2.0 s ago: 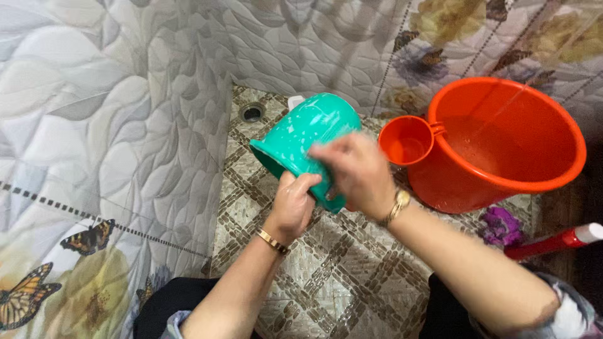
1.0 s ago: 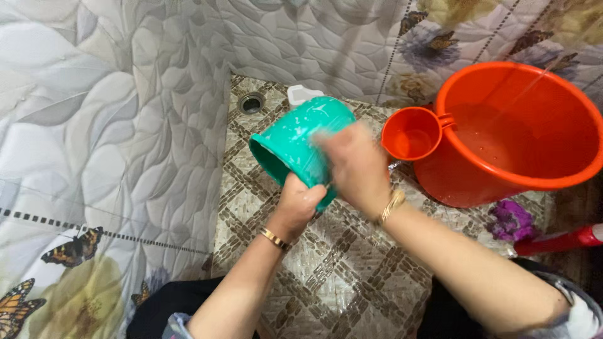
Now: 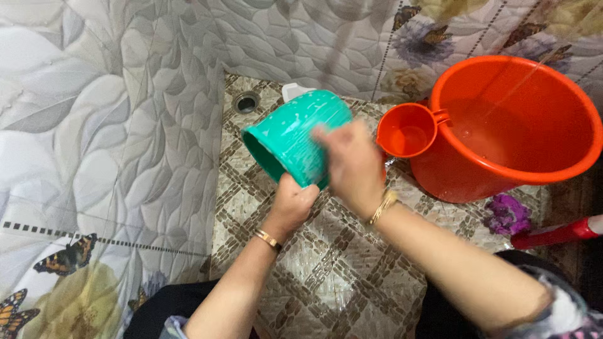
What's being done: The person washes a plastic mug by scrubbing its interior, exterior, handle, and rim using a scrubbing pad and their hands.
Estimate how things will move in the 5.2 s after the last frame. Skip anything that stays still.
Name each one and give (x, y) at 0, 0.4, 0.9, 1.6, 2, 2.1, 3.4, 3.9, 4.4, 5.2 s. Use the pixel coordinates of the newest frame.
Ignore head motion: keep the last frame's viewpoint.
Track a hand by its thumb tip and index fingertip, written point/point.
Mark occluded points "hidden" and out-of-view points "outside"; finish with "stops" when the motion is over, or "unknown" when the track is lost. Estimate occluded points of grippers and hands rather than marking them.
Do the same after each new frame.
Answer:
teal plastic mug: (298, 137) (307, 136) (313, 151) (316, 168) (306, 159) (307, 157) (307, 141) (303, 142) (307, 152) (310, 146)
grey steel scrubbing pad: hidden hidden hidden (354, 119) (338, 134) (341, 130) (370, 128) hidden hidden (369, 121)
left hand: (319, 185)/(323, 179) (325, 185)/(330, 175) (325, 202)/(327, 193) (307, 171)/(320, 161) (326, 186)/(325, 157) (328, 188)/(327, 160) (323, 193)/(328, 175) (337, 189)/(335, 169) (332, 204)/(335, 188) (342, 212)/(334, 171)
right hand: (335, 148)/(317, 134) (315, 176)/(300, 162) (363, 109)/(355, 99) (349, 124)/(345, 113) (335, 137)/(333, 126) (341, 132)/(340, 116) (370, 121)/(360, 121) (307, 178)/(299, 170) (351, 113)/(342, 103) (372, 110)/(361, 104)

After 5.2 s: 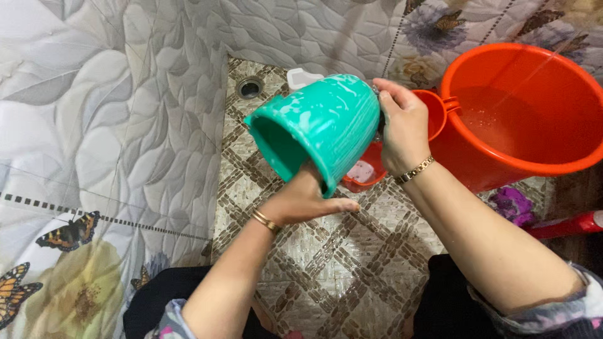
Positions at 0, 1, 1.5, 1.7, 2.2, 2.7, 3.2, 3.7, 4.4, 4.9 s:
teal plastic mug: (318, 131) (302, 139) (324, 126) (328, 154) (311, 139) (323, 157) (330, 150) (323, 128) (312, 113) (311, 110)
grey steel scrubbing pad: (379, 105) hidden hidden (365, 106) hidden hidden hidden (359, 119) (328, 153) (355, 153)
left hand: (349, 198)/(341, 157) (338, 196)/(336, 186) (344, 207)/(348, 191) (350, 211)/(344, 186) (336, 191)/(334, 160) (342, 208)/(341, 187) (302, 152)/(312, 145) (322, 163)/(329, 147) (314, 152)/(312, 146) (316, 160)/(317, 154)
right hand: (383, 95)/(371, 88) (339, 120)/(330, 114) (332, 146)/(317, 138) (366, 103)/(354, 93) (324, 154)/(311, 136) (363, 106)/(346, 102) (318, 173)/(310, 150) (368, 114)/(359, 102) (339, 159)/(330, 153) (338, 148)/(342, 142)

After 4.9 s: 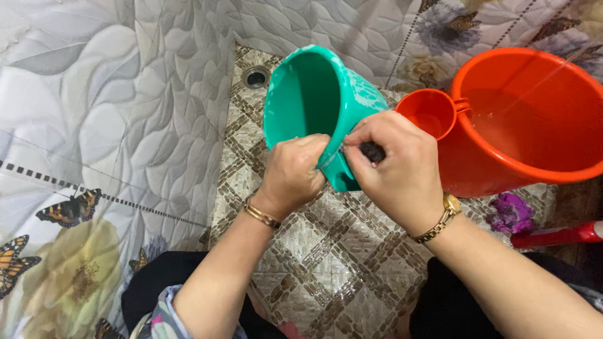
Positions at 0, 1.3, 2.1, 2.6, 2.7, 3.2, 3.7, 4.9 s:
teal plastic mug: (322, 105) (306, 114) (287, 125) (301, 129) (298, 125) (306, 133) stops
grey steel scrubbing pad: (366, 151) (343, 148) (365, 105) (361, 126) (357, 128) (338, 152) (356, 132) (347, 147)
left hand: (324, 156)/(326, 150) (315, 149)/(316, 142) (326, 152)/(317, 150) (340, 164)/(324, 163) (340, 168)/(323, 166) (342, 179)/(325, 177) (347, 183)/(325, 181) (340, 161)/(330, 159)
right hand: (348, 145)/(353, 139) (347, 150)/(344, 147) (358, 107)/(351, 92) (355, 115)/(366, 112) (355, 119)/(365, 119) (341, 158)/(346, 153) (356, 134)/(356, 128) (360, 168)/(349, 164)

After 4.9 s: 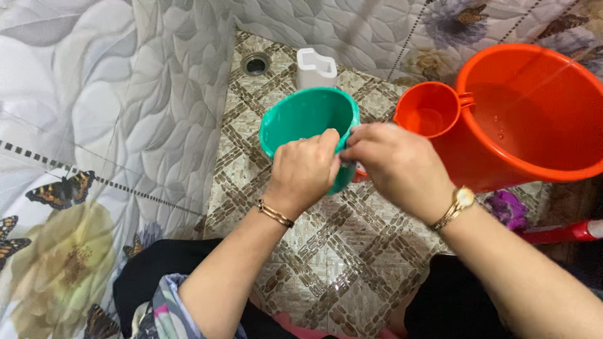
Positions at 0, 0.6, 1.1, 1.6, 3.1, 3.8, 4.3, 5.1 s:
teal plastic mug: (310, 124) (354, 182) (353, 172) (335, 158) (353, 159) (350, 154) (343, 159) (330, 138)
grey steel scrubbing pad: (351, 139) (336, 133) (333, 130) (347, 142) (340, 114) (357, 108) (341, 137) (334, 167)
left hand: (341, 154)/(332, 151) (357, 165)/(361, 150) (361, 178)/(373, 156) (340, 168)/(355, 142) (351, 179)/(369, 148) (331, 173)/(348, 143) (338, 187)/(354, 151) (331, 174)/(344, 138)
right hand: (362, 161)/(352, 157) (341, 136)/(340, 125) (343, 132)/(336, 124) (353, 147)/(352, 140) (344, 114)/(350, 109) (362, 110)/(360, 102) (342, 140)/(343, 135) (345, 159)/(337, 155)

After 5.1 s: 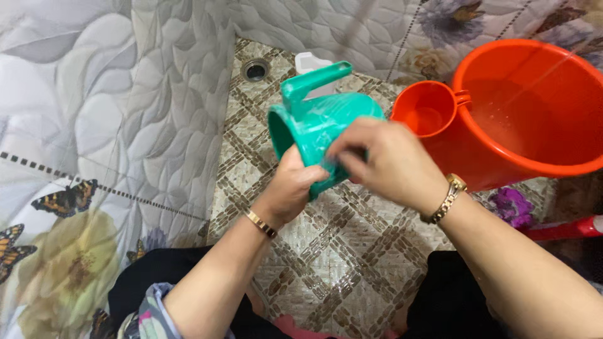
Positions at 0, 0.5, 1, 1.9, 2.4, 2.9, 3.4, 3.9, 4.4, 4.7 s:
teal plastic mug: (327, 137) (352, 152) (352, 151) (347, 152) (368, 154) (340, 160) (350, 161) (358, 157) (365, 142) (365, 131)
grey steel scrubbing pad: (331, 166) (342, 107) (333, 119) (341, 111) (373, 85) (356, 122) (317, 126) (323, 123) (328, 120) (325, 126)
left hand: (329, 172)/(341, 136) (348, 173)/(353, 154) (351, 177)/(352, 157) (352, 175)/(357, 158) (346, 178)/(352, 160) (300, 117)/(293, 113) (305, 130)/(302, 125) (318, 146)/(320, 126) (326, 126)/(315, 131) (329, 128)/(324, 118)
right hand: (341, 158)/(333, 153) (347, 99)/(342, 89) (344, 110)/(337, 104) (352, 103)/(342, 93) (378, 99)/(365, 80) (357, 115)/(347, 92) (325, 128)/(321, 121) (345, 109)/(342, 116) (336, 130)/(330, 95) (331, 127)/(334, 123)

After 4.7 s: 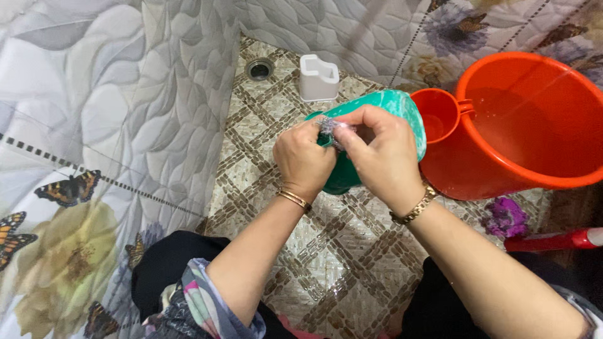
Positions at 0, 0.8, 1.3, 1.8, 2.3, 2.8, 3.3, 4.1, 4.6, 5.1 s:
teal plastic mug: (369, 137) (368, 136) (381, 135) (365, 135) (355, 153) (364, 146) (368, 147) (378, 119) (369, 138) (367, 142)
grey steel scrubbing pad: (332, 129) (339, 115) (333, 139) (342, 140) (346, 144) (342, 143) (340, 144) (319, 129) (328, 134) (330, 133)
left hand: (334, 132)/(330, 121) (337, 129)/(331, 136) (337, 128)/(332, 132) (337, 129)/(333, 129) (338, 133)/(337, 134) (342, 134)/(339, 135) (341, 136)/(337, 136) (328, 123)/(316, 128) (331, 126)/(325, 132) (331, 128)/(327, 135)
right hand: (337, 130)/(340, 127) (344, 110)/(346, 114) (338, 141)/(336, 128) (345, 133)/(341, 135) (347, 134)/(346, 144) (347, 139)/(344, 147) (344, 139)/(344, 147) (329, 138)/(328, 128) (335, 134)/(343, 135) (336, 131)/(344, 134)

